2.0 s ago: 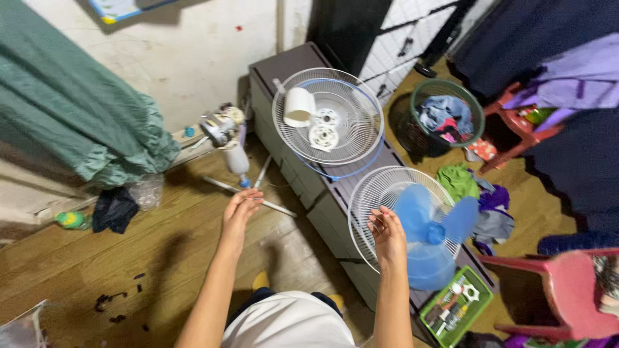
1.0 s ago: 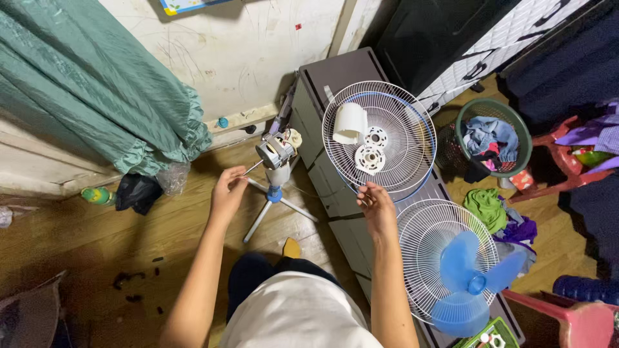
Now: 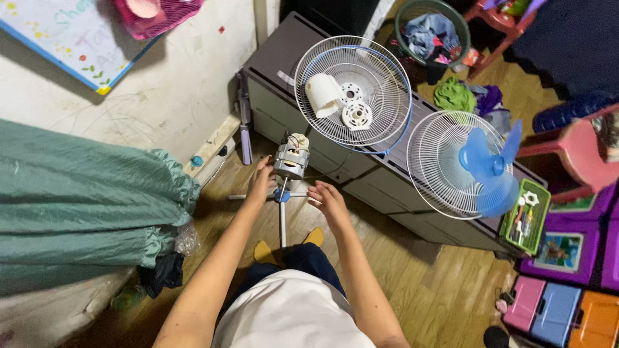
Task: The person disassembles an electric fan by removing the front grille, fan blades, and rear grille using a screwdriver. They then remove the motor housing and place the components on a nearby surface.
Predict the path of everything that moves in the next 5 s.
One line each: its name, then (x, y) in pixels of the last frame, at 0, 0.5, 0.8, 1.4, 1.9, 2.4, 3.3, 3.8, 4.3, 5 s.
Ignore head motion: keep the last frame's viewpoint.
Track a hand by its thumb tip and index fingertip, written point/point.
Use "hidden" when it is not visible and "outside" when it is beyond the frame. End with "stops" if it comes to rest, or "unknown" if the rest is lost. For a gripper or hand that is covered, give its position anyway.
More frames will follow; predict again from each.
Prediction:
white plastic motor cover: (325, 95) (325, 95) (325, 95) (325, 95) (325, 95) (334, 97) (363, 88) (411, 97) (412, 106) (439, 110)
left hand: (268, 165)/(269, 156) (290, 161)/(289, 154) (292, 164)/(286, 155) (319, 107)/(337, 108) (344, 98)/(350, 94) (345, 115)/(321, 90) (377, 82)/(359, 58) (437, 98)/(429, 65) (434, 89)/(414, 62) (446, 124)/(468, 63)
right hand: (321, 187)/(317, 183) (305, 182)/(310, 169) (310, 184)/(315, 170) (429, 168)/(414, 155) (483, 120)/(466, 106) (450, 112)/(432, 107) (446, 115)/(431, 115) (434, 89)/(416, 93) (441, 109)/(431, 101) (450, 131)/(473, 84)

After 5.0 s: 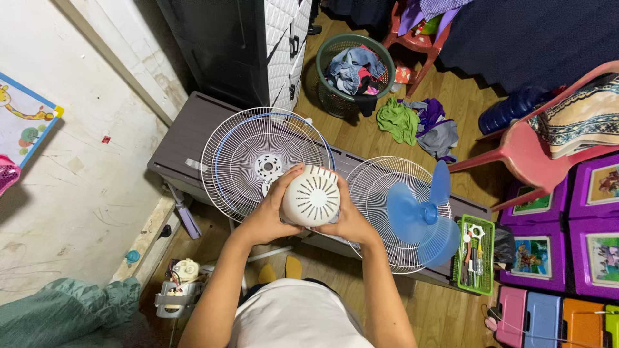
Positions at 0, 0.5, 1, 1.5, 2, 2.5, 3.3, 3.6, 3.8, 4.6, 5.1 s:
white plastic motor cover: (311, 196) (295, 210) (279, 226) (248, 283) (242, 316) (220, 260) (177, 230) (178, 236) (180, 243) (180, 255) (178, 260)
left hand: (302, 232)/(301, 169) (277, 218)/(277, 176) (258, 214)/(263, 202) (207, 275)/(247, 273) (209, 310)/(241, 303) (198, 253)/(199, 235) (158, 233)/(153, 210) (162, 234)/(162, 211) (164, 243)/(165, 217) (165, 255)/(170, 229) (162, 260)/(166, 237)
right hand: (316, 231)/(330, 171) (309, 215)/(311, 186) (299, 201)/(286, 207) (258, 248)/(243, 279) (257, 294)/(241, 312) (229, 252)/(220, 256) (177, 239)/(197, 212) (175, 244)/(197, 220) (173, 253)/(198, 226) (168, 270)/(201, 240) (163, 277)/(199, 243)

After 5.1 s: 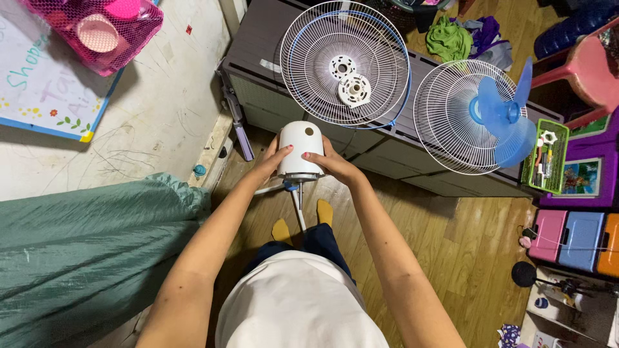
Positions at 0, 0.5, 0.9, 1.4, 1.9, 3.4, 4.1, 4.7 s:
white plastic motor cover: (301, 149) (301, 149) (302, 149) (305, 149) (303, 151) (304, 138) (301, 130) (298, 130)
left hand: (291, 146)/(282, 131) (290, 146)/(284, 133) (291, 145)/(286, 139) (293, 145)/(289, 142) (293, 149)/(290, 145) (292, 135)/(290, 137) (288, 126)/(288, 129) (284, 125)/(281, 127)
right hand: (305, 155)/(319, 135) (305, 155)/(319, 136) (306, 153)/(320, 136) (309, 153)/(325, 137) (309, 156)/(322, 139) (310, 141)/(321, 135) (306, 130)/(318, 124) (303, 131)/(315, 122)

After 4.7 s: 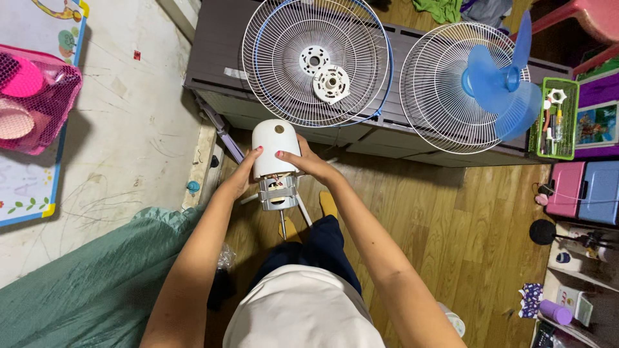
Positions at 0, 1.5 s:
left hand: (259, 148)/(260, 145) (257, 160)/(260, 158)
right hand: (278, 154)/(293, 134) (275, 168)/(282, 150)

